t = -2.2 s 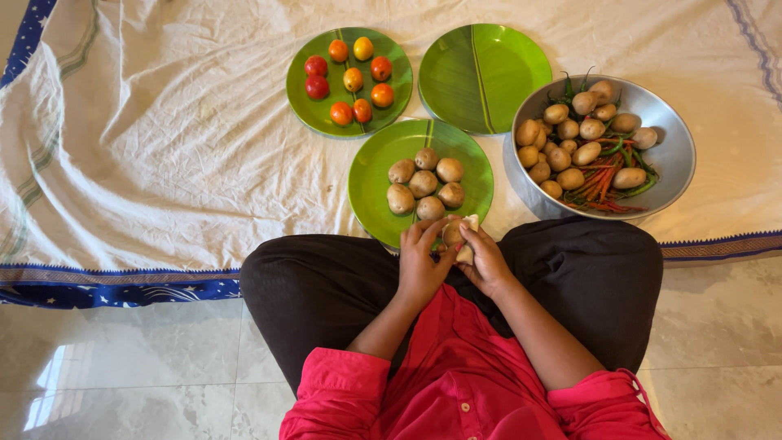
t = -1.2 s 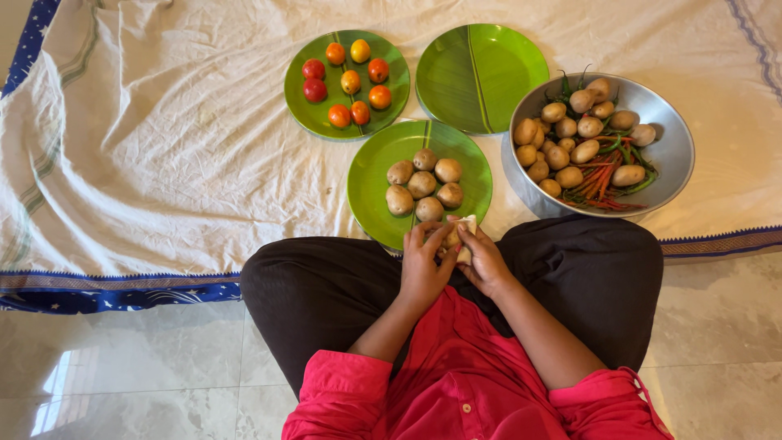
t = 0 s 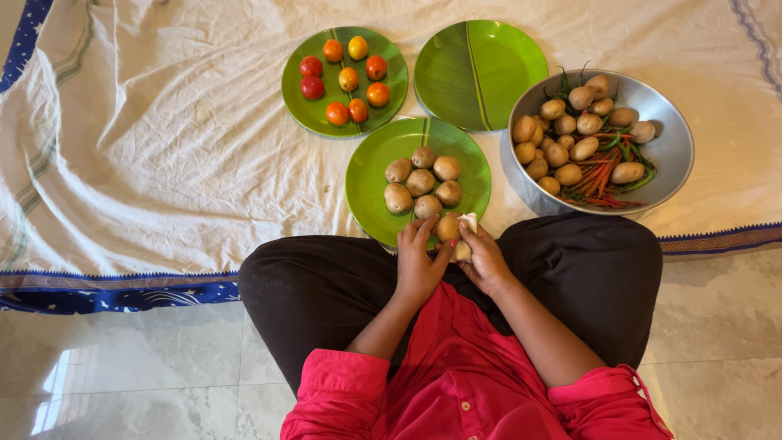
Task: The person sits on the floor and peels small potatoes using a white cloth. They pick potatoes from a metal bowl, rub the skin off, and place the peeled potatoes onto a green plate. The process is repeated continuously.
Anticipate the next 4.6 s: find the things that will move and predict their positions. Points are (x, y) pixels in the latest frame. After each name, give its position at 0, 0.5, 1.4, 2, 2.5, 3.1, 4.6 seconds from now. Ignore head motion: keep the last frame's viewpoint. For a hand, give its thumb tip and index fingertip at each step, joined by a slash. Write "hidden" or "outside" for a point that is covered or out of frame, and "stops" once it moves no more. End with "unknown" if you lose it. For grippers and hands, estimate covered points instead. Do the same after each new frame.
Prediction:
small brown potato: (448, 227) (453, 239) (453, 235) (451, 238) (454, 231) (453, 246) (408, 216)
left hand: (452, 243)/(435, 215) (456, 253)/(452, 223) (461, 247)/(446, 224) (447, 239)/(439, 226) (461, 250)/(442, 217) (465, 260)/(451, 222) (423, 225)/(395, 208)

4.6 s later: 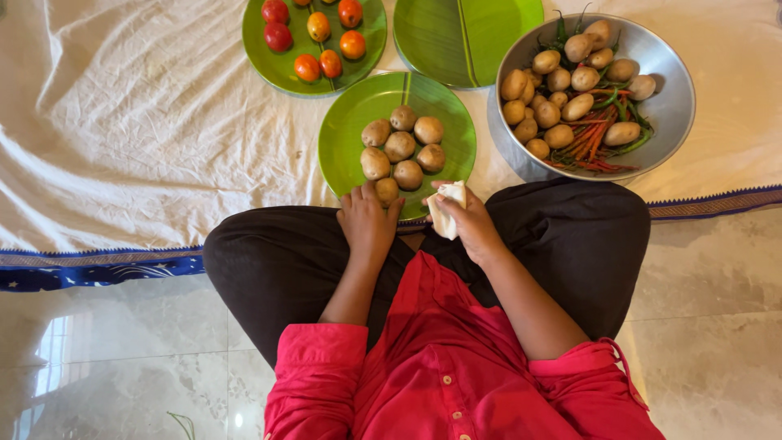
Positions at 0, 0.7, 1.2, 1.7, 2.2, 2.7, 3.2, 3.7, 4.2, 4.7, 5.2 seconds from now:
white cloth: (447, 208) (557, 152) (558, 87) (498, 85) (523, 101) (471, 204) (446, 215) (438, 218) stops
small brown potato: (513, 84) (513, 84) (513, 84) (514, 87) (514, 90) (456, 208) (436, 223) (427, 217) (414, 217) (424, 222) (417, 213)
left hand: (401, 201)/(370, 183) (428, 246)/(429, 227) (429, 272)/(434, 243) (426, 275)/(430, 242) (431, 268)/(433, 244) (428, 249)/(425, 223) (424, 241)/(414, 224) (426, 236)/(412, 216) (428, 235)/(405, 204) (425, 244)/(417, 208) (427, 232)/(404, 202)
right hand: (440, 197)/(434, 185) (550, 148)/(566, 125) (544, 84)/(564, 65) (495, 99)/(503, 69) (507, 106)/(522, 74) (457, 204)/(456, 180) (431, 218)/(429, 196) (428, 213)/(419, 195) (430, 208)/(416, 199) (419, 222)/(417, 211) (433, 203)/(415, 197)

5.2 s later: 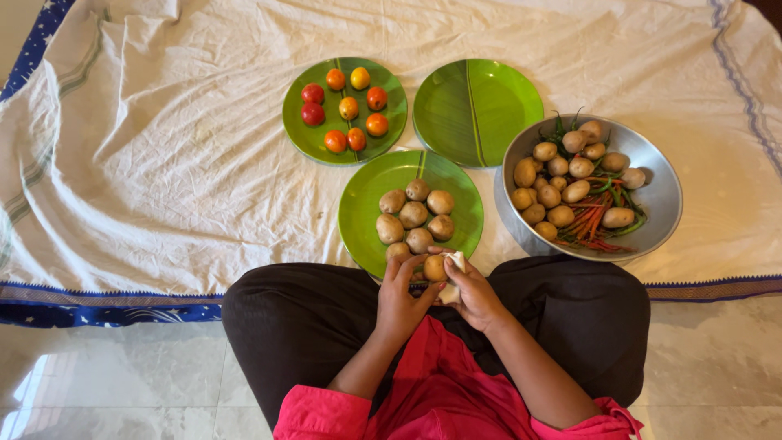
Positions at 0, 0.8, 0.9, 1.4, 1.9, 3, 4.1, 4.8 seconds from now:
white cloth: (453, 271) (450, 267) (451, 267) (448, 274) (444, 269) (440, 259) (442, 275) (438, 281)
small brown potato: (435, 266) (436, 268) (435, 268) (433, 275) (434, 277) (432, 279) (440, 294) (424, 281)
left hand: (443, 285)/(424, 255) (439, 286)/(424, 259) (441, 287)/(425, 254) (446, 293)/(428, 257) (439, 301)/(433, 259) (444, 296)/(429, 258) (453, 320)/(440, 278) (435, 302)/(424, 264)
right hand: (450, 258)/(432, 252) (439, 264)/(428, 254) (441, 261)/(428, 256) (447, 259)/(426, 267) (426, 280)/(423, 263) (437, 265)/(421, 258) (438, 310)/(421, 293) (438, 276)/(417, 280)

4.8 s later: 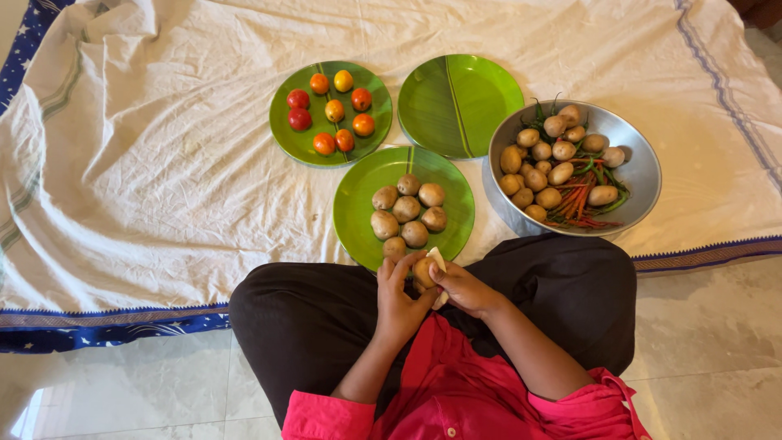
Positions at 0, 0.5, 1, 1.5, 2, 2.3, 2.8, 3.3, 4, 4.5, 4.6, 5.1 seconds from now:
white cloth: (437, 270) (441, 270) (442, 262) (440, 273) (438, 265) (442, 266) (439, 262) (440, 274) (439, 267) (440, 252) (441, 251) (437, 263)
small brown potato: (424, 271) (426, 263) (429, 263) (427, 258) (419, 256) (432, 265) (421, 257) (426, 260) (418, 260) (429, 266) (431, 263) (419, 255)
left hand: (437, 290)/(423, 254) (433, 279)/(421, 252) (436, 277)/(431, 264) (434, 276)/(419, 250) (426, 274)/(410, 243) (433, 281)/(429, 256) (428, 270)/(407, 246) (419, 280)/(419, 248) (427, 275)/(416, 247) (435, 283)/(424, 246) (432, 279)/(422, 245) (425, 268)/(409, 244)
right hand: (437, 265)/(417, 272) (437, 253)/(427, 270) (439, 251)/(420, 254) (439, 251)/(420, 260) (434, 253)/(425, 271) (440, 251)/(422, 253) (432, 256)/(417, 243) (440, 247)/(418, 252) (436, 250)/(419, 252) (431, 257)/(420, 245) (433, 252)/(423, 244) (432, 258)/(417, 256)

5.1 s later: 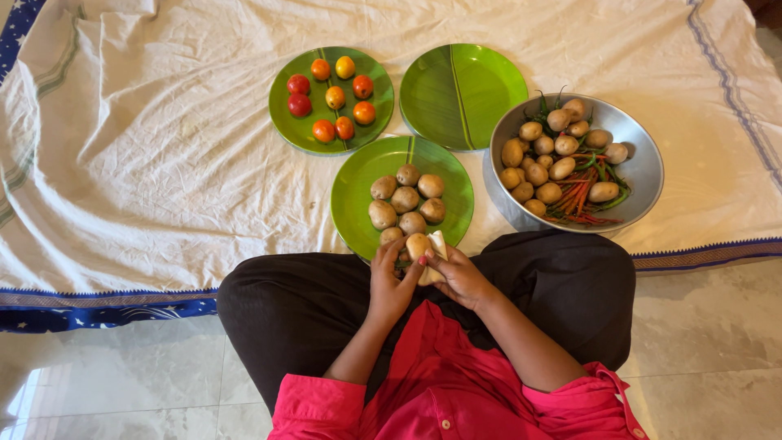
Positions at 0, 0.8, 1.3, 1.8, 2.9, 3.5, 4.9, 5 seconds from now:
left hand: (423, 260)/(408, 236) (424, 262)/(407, 239) (430, 272)/(422, 244) (432, 273)/(418, 240) (419, 266)/(412, 244) (423, 262)/(407, 242) (419, 272)/(425, 246) (420, 273)/(423, 244)
right hand: (430, 251)/(415, 248) (435, 243)/(415, 239) (436, 245)/(421, 242) (430, 252)/(420, 249) (430, 251)/(417, 239) (434, 246)/(427, 233) (429, 248)/(417, 240) (429, 249)/(418, 237)

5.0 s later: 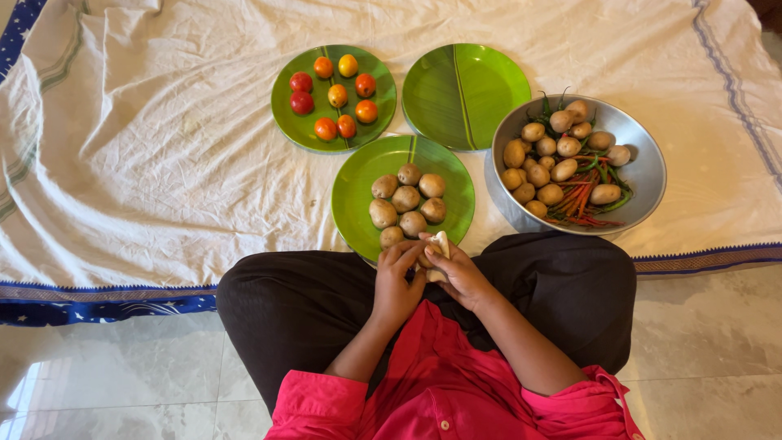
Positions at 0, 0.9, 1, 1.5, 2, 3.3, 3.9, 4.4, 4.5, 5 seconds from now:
small brown potato: (428, 257) (418, 244) (421, 249) (424, 252) (421, 242) (418, 245) (423, 247) stops
left hand: (420, 272)/(424, 244) (417, 267)/(411, 233) (412, 268)/(415, 234) (412, 267)/(407, 231) (412, 252)/(406, 237) (422, 259)/(409, 237) (418, 264)/(415, 240) (421, 262)/(411, 239) (424, 268)/(416, 242) (421, 262)/(407, 242)

